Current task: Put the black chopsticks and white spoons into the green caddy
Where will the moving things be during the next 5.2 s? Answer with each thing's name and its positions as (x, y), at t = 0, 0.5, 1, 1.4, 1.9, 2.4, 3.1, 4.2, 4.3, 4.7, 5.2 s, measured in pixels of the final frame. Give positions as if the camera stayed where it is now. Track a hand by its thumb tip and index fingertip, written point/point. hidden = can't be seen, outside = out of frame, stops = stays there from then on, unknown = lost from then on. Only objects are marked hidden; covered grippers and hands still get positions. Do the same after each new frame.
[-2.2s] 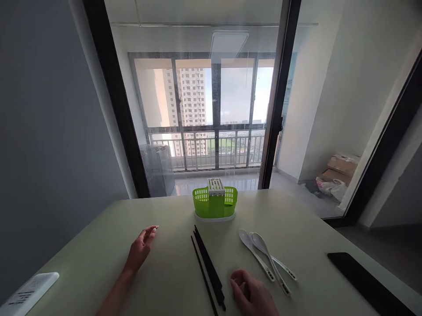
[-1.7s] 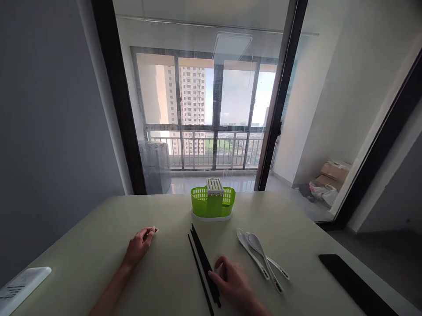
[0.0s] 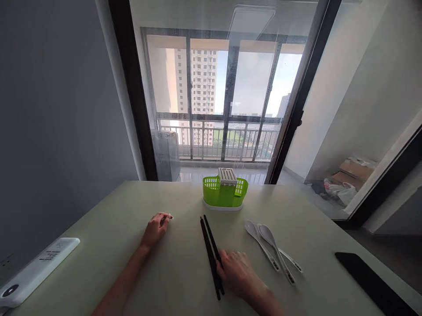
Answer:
pair of black chopsticks: (214, 246) (214, 248) (215, 251) (215, 249) (215, 250) (215, 248) (218, 243) (227, 237) (228, 236) (219, 217) (235, 222)
left hand: (170, 217)/(172, 220) (171, 217)/(173, 220) (171, 217)/(173, 220) (171, 218)/(173, 220) (171, 219)/(173, 221) (171, 219)/(174, 222) (171, 219)/(174, 223) (181, 222)/(181, 225) (182, 222)/(183, 226) (193, 228)/(195, 235) (234, 235)/(238, 227)

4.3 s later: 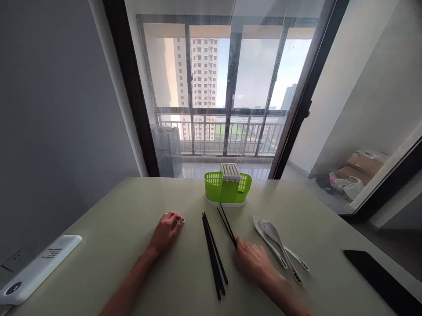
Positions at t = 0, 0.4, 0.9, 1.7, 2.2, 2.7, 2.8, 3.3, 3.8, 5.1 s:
pair of black chopsticks: (231, 233) (221, 215) (239, 221) (238, 227) (246, 234) (244, 233) (244, 232) (244, 232) (245, 232) (218, 171)
left hand: (183, 219)/(184, 223) (195, 225)/(197, 232) (237, 233)/(242, 225) (245, 239)/(247, 238) (247, 246)/(251, 244) (243, 248)/(246, 246) (243, 247)/(246, 246) (243, 249)/(245, 246) (243, 253)/(243, 250) (190, 203)/(198, 209)
right hand: (241, 251)/(238, 252) (226, 236)/(227, 241) (240, 240)/(237, 242) (244, 249)/(242, 251) (250, 221)/(252, 230) (248, 219)/(249, 225) (248, 217)/(249, 223) (249, 216)/(251, 224) (249, 217)/(251, 224) (219, 153)/(220, 157)

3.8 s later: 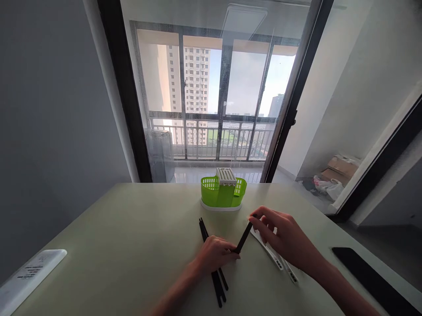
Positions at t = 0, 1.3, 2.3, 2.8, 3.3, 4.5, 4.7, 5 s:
pair of black chopsticks: (245, 235) (216, 176) (217, 179) stops
pair of black chopsticks: (210, 243) (210, 243) (210, 243) (210, 243) (217, 253) (219, 230) (219, 223) (230, 230)
left hand: (243, 257)/(242, 255) (188, 209)/(196, 215) (193, 212)/(198, 216) (193, 211)/(197, 216) (194, 211)/(198, 216) (196, 213)/(200, 218) (207, 215)/(212, 222) (221, 224)/(234, 229)
right hand: (251, 219)/(252, 226) (217, 158)/(217, 162) (217, 173)/(220, 171) (217, 232)/(218, 235) (220, 262)/(220, 260) (228, 253)/(225, 257) (228, 248)/(227, 255) (231, 244)/(225, 244)

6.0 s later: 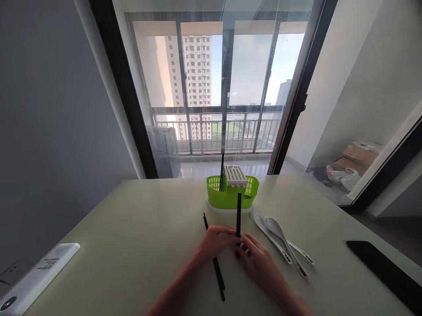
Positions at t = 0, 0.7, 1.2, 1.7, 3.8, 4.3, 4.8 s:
pair of black chopsticks: (239, 221) (239, 223) (243, 223) (242, 220) (221, 173) stops
pair of black chopsticks: (216, 263) (216, 263) (216, 263) (216, 263) (216, 258) (215, 250) (208, 237)
left hand: (243, 240)/(243, 236) (242, 235)/(245, 233) (243, 240)/(244, 237) (233, 228)/(236, 235) (186, 204)/(197, 210) (189, 204)/(197, 211) (192, 204)/(197, 209)
right hand: (239, 247)/(233, 241) (236, 210)/(233, 202) (245, 205)/(246, 211) (248, 193)/(250, 198) (215, 251)/(213, 246) (213, 242)/(213, 238) (204, 231)/(206, 227)

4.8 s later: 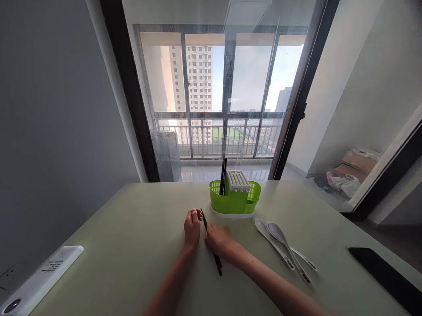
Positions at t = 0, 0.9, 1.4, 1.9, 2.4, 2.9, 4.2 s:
pair of black chopsticks: (212, 241) (211, 236) (216, 231) (216, 230) (221, 229) (241, 242) (245, 234)
left hand: (196, 208)/(201, 213) (195, 207)/(199, 213) (203, 207)/(205, 210) (210, 212)/(216, 217) (222, 222)/(228, 224) (245, 247)/(247, 245) (246, 239)/(246, 238)
right hand: (208, 235)/(209, 232) (209, 232)/(209, 228) (213, 224)/(214, 228) (215, 231)/(214, 232) (221, 236)/(214, 228) (238, 251)/(229, 242) (251, 227)/(244, 213)

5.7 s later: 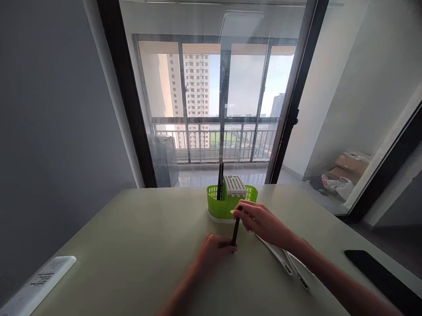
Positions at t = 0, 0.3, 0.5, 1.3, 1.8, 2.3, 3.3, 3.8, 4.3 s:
pair of black chopsticks: (236, 228) (236, 227) (235, 227) (235, 225) (236, 225) (243, 183) (220, 185) (222, 182) (222, 182)
right hand: (235, 211)/(241, 225) (235, 211)/(240, 224) (233, 211)/(238, 224) (233, 205)/(238, 218) (235, 204)/(241, 215) (253, 164)/(251, 172) (214, 171)/(216, 173) (222, 214)/(223, 215) (278, 236)/(283, 245)

